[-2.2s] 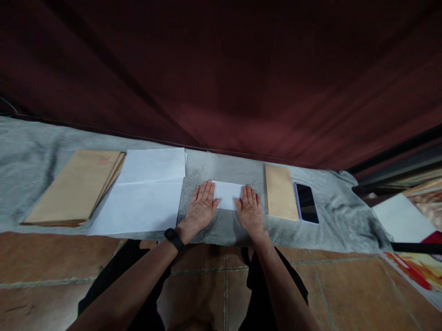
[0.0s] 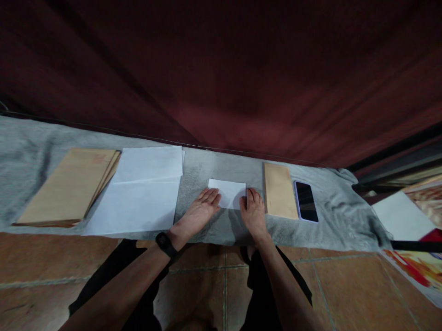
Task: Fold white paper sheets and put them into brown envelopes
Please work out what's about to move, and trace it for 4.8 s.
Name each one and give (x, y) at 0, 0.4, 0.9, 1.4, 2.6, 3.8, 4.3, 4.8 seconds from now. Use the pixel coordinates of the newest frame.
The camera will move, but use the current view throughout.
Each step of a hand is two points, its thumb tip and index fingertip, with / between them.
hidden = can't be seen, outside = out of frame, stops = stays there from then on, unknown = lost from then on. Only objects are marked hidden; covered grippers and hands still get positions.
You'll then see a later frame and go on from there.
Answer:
folded white paper: (227, 194) (227, 196) (226, 180) (224, 191) (222, 196) stops
left hand: (217, 208)/(220, 198) (225, 211)/(226, 196) (220, 189)/(224, 187) (211, 191)/(208, 180) (208, 200)/(206, 190) (220, 200)/(215, 185) stops
right hand: (244, 199)/(246, 190) (243, 198)/(242, 196) (243, 191)/(237, 187) unknown

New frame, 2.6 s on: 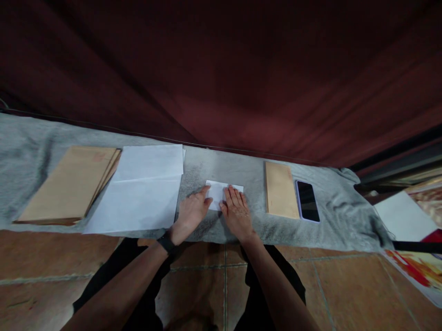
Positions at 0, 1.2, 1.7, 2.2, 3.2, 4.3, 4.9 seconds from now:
left hand: (208, 199)/(206, 189) (220, 199)/(215, 184) (221, 200)/(214, 183) (218, 200)/(216, 184) (230, 210)/(231, 193) (219, 205)/(222, 190) (216, 202)/(214, 186)
right hand: (222, 205)/(224, 190) (234, 201)/(240, 188) (230, 202)/(234, 185) (222, 207)/(225, 192) (232, 204)/(237, 190) (228, 205)/(229, 190) (231, 203)/(235, 189)

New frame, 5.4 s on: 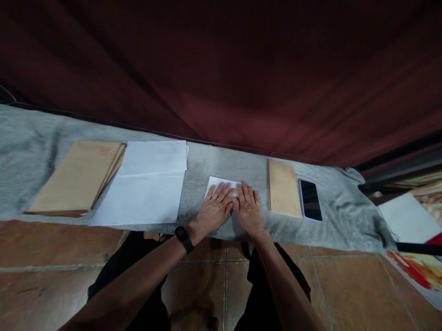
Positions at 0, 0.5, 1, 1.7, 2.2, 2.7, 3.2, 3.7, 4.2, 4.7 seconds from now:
left hand: (231, 204)/(234, 191) (228, 199)/(225, 183) (223, 199)/(225, 183) (222, 197)/(220, 182) (219, 196)/(213, 179) (223, 199)/(220, 182) (235, 218)/(238, 199) (233, 223)/(240, 208) (232, 214)/(235, 200) (227, 202)/(227, 186)
right hand: (235, 200)/(238, 186) (240, 198)/(244, 185) (229, 201)/(230, 185) (232, 200)/(235, 186) (236, 199)/(242, 184) (237, 199)/(244, 184) (241, 198)/(245, 185) (246, 195)/(249, 184) (231, 201)/(230, 188) (234, 201)/(237, 187)

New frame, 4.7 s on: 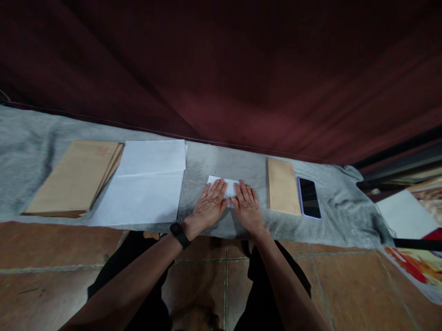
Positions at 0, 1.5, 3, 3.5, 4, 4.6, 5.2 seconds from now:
left hand: (226, 201)/(226, 185) (227, 199)/(218, 180) (211, 189)/(206, 175) (212, 186)/(206, 175) (217, 189)/(216, 179) (220, 192)/(219, 186) (210, 192)/(213, 180)
right hand: (233, 200)/(236, 185) (245, 195)/(246, 184) (243, 197)/(246, 184) (225, 207)/(230, 189) (221, 207)/(226, 188) (243, 188)/(237, 183) (242, 196)/(242, 188)

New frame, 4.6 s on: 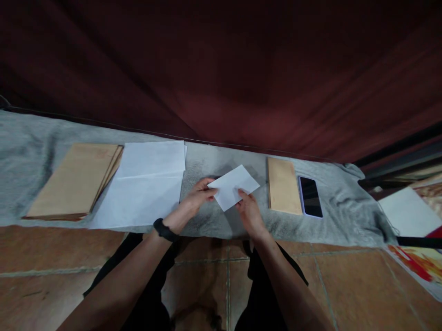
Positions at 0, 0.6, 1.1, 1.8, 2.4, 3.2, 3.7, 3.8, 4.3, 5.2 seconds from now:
folded white paper: (233, 187) (225, 198) stops
left hand: (219, 192)/(219, 186) (210, 192)/(213, 180) (215, 190)/(216, 178) (220, 204)/(221, 188) (221, 211)/(221, 192) (220, 210)/(224, 198) (220, 203)/(225, 189) (220, 203)/(224, 187) (219, 201)/(221, 184) (215, 199)/(213, 181)
right hand: (243, 188)/(237, 184) (242, 196)/(242, 187) (244, 194)/(245, 185) (224, 202)/(226, 187) (235, 197)/(240, 183) (231, 198)/(233, 185) (225, 198)/(226, 183) (218, 200)/(219, 183) (222, 200)/(226, 186) (236, 198)/(241, 184)

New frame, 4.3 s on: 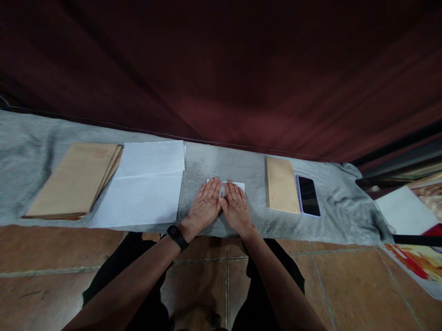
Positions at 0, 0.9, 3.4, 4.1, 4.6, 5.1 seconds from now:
folded white paper: (224, 193) (223, 194) (226, 202) stops
brown envelope: (74, 178) (74, 178) (200, 168) (217, 173) (215, 186) (219, 208)
left hand: (218, 200)/(220, 184) (214, 198)/(212, 180) (207, 184)/(198, 182) (227, 212)/(222, 216) (223, 219)/(236, 200) (216, 238)/(226, 191)
right hand: (221, 200)/(225, 185) (235, 197)/(240, 183) (231, 188)/(226, 186) (237, 186)/(237, 186) (241, 194)/(237, 190) (238, 209)/(236, 205)

